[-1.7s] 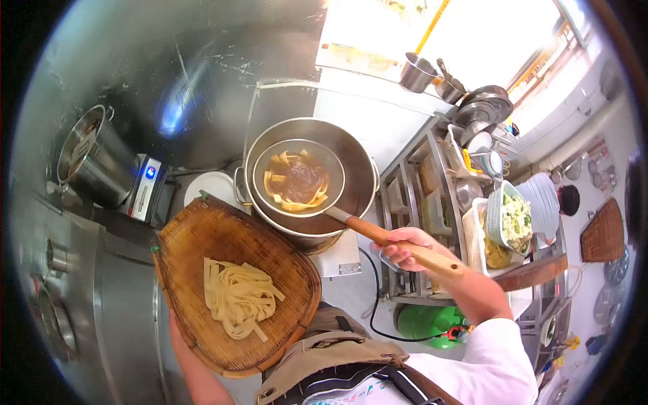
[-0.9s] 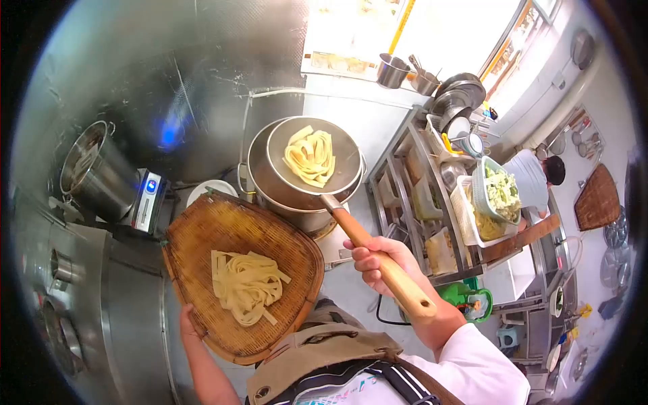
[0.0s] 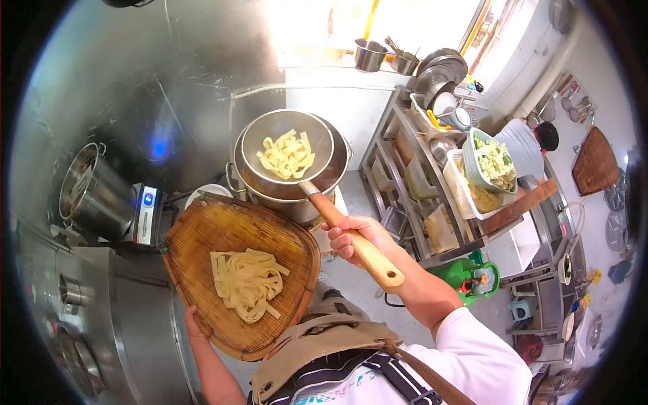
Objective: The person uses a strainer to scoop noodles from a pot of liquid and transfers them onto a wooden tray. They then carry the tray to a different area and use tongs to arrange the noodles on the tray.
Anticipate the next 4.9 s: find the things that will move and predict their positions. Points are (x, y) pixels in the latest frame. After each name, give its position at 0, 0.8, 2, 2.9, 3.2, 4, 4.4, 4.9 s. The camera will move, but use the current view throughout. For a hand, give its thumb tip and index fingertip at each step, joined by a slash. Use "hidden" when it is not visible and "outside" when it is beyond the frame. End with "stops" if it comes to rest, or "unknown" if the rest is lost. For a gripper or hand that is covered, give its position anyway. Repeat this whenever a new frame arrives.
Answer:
wooden-handled mesh strainer: (296, 162) (303, 162) (270, 190) (252, 222) (275, 180) (278, 163) (286, 136) (303, 135)
scoop of flat noodles: (287, 155) (297, 163) (260, 173) (224, 274) (227, 271) hidden hidden hidden
left hand: (193, 305)/(200, 297) (194, 306)/(200, 298) (189, 303)/(198, 295) (179, 298)/(195, 287) stops
right hand: (339, 223)/(324, 225) (349, 246)/(337, 245) (370, 280)/(351, 273) (363, 310)/(353, 297) (399, 241)/(375, 243) (339, 206)/(336, 188) (380, 172)/(371, 152) (369, 159)/(374, 161)

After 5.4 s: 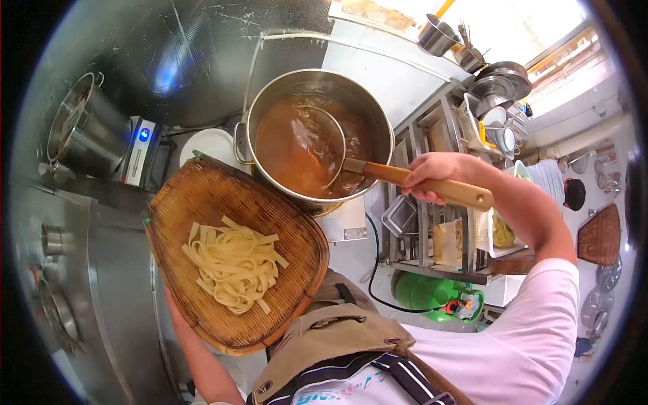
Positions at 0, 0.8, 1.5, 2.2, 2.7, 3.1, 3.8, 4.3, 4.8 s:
wooden-handled mesh strainer: (326, 156) (347, 128) (335, 153) (364, 190) (357, 173) (350, 170) (275, 211) (365, 137) (304, 149)
few flat noodle strands: hidden (332, 141) (306, 134) (341, 178) (344, 175) (341, 168) (224, 235) hidden hidden
right hand: (406, 183)/(412, 194) (428, 188)/(433, 194) (426, 221)/(413, 232) (395, 285)/(380, 279) (393, 305)/(375, 299) (387, 296)/(372, 291) (372, 345)/(367, 330) (423, 269)/(415, 261) (366, 227)/(373, 213)

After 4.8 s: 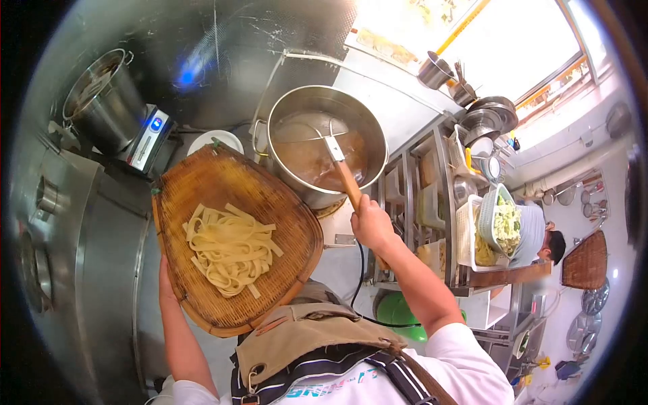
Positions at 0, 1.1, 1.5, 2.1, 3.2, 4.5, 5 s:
wooden-handled mesh strainer: (316, 144) (355, 132) (333, 144) (338, 110) (325, 111) (314, 118) (322, 149)
right hand: (360, 215)/(367, 204) (417, 165)/(424, 171) (397, 188)/(396, 197) (445, 168)/(441, 162) (407, 113)/(419, 108) (386, 123)/(389, 117) (372, 160)/(386, 164)

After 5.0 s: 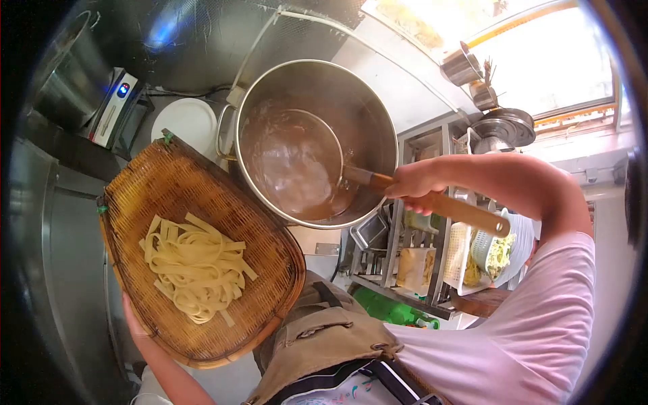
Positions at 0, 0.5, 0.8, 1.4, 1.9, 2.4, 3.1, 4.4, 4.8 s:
wooden-handled mesh strainer: (316, 162) (332, 164) (319, 169) (352, 174) (374, 162) (314, 118) (310, 170) (317, 160) (308, 124)
right hand: (384, 191)/(402, 199) (393, 235)/(397, 247) (346, 239)/(339, 264) (366, 203)/(365, 208) (401, 254)/(402, 255) (409, 153)/(407, 139) (377, 208)/(387, 213) (411, 195)/(416, 176) (402, 163)/(409, 147)

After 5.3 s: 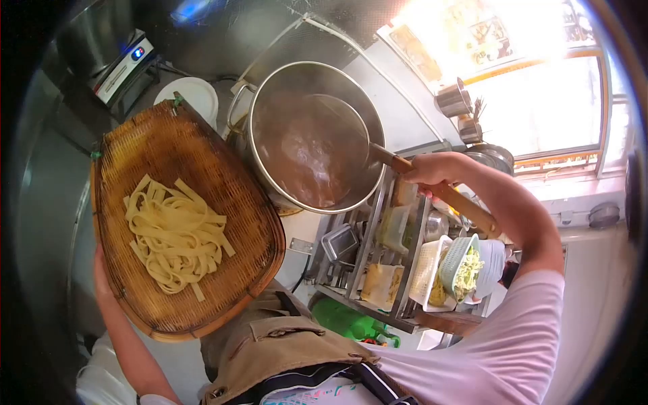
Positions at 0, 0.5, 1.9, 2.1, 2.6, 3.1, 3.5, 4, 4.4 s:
wooden-handled mesh strainer: (342, 140) (318, 151) (339, 159) (361, 138) (332, 126) (297, 162) (314, 147) (323, 143) (322, 139)
left hand: (97, 242)/(108, 238) (97, 244)/(109, 239) (103, 241)/(119, 231) (102, 240)/(119, 230) (100, 243)/(114, 237) stops
right hand: (405, 181)/(416, 189) (374, 207)/(373, 219) (362, 226)/(352, 237) (388, 232)/(385, 238) (426, 152)/(407, 145) (324, 197)/(333, 211) (345, 206)/(339, 214) (336, 239)/(328, 243) (333, 227)/(308, 235)

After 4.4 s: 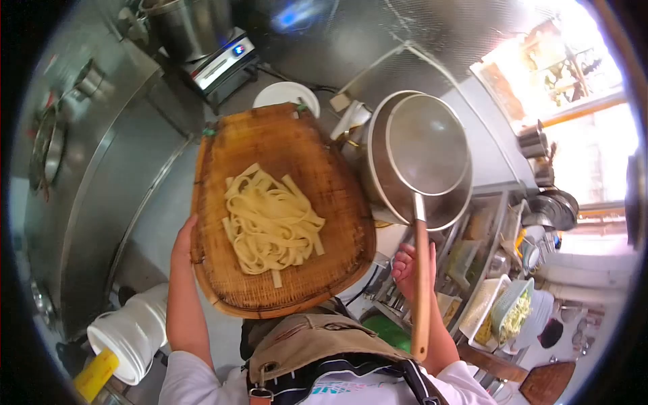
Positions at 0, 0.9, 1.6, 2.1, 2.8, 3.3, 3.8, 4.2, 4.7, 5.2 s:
woven bamboo tray: (279, 213) (264, 216) (235, 263) (230, 382) outside (224, 404) (232, 398) (232, 394) (232, 395) outside
pile of flat noodles: (271, 222) (260, 227) (239, 270) (236, 385) outside outside (230, 400) (232, 396) (230, 397) outside
yellow-tipped metal tongs: hidden hidden hidden hidden hidden (127, 403) (127, 403) outside outside outside
left hand: (194, 214)/(208, 212) (199, 225)/(216, 218) (187, 298)/(195, 286) outside outside outside outside outside outside outside
right hand: (422, 244)/(398, 247) (369, 239)/(357, 229) (350, 233)/(323, 220) (251, 335)/(244, 335) (252, 393)/(251, 389) outside/(266, 401) outside (129, 401)/outside outside outside/(233, 402)

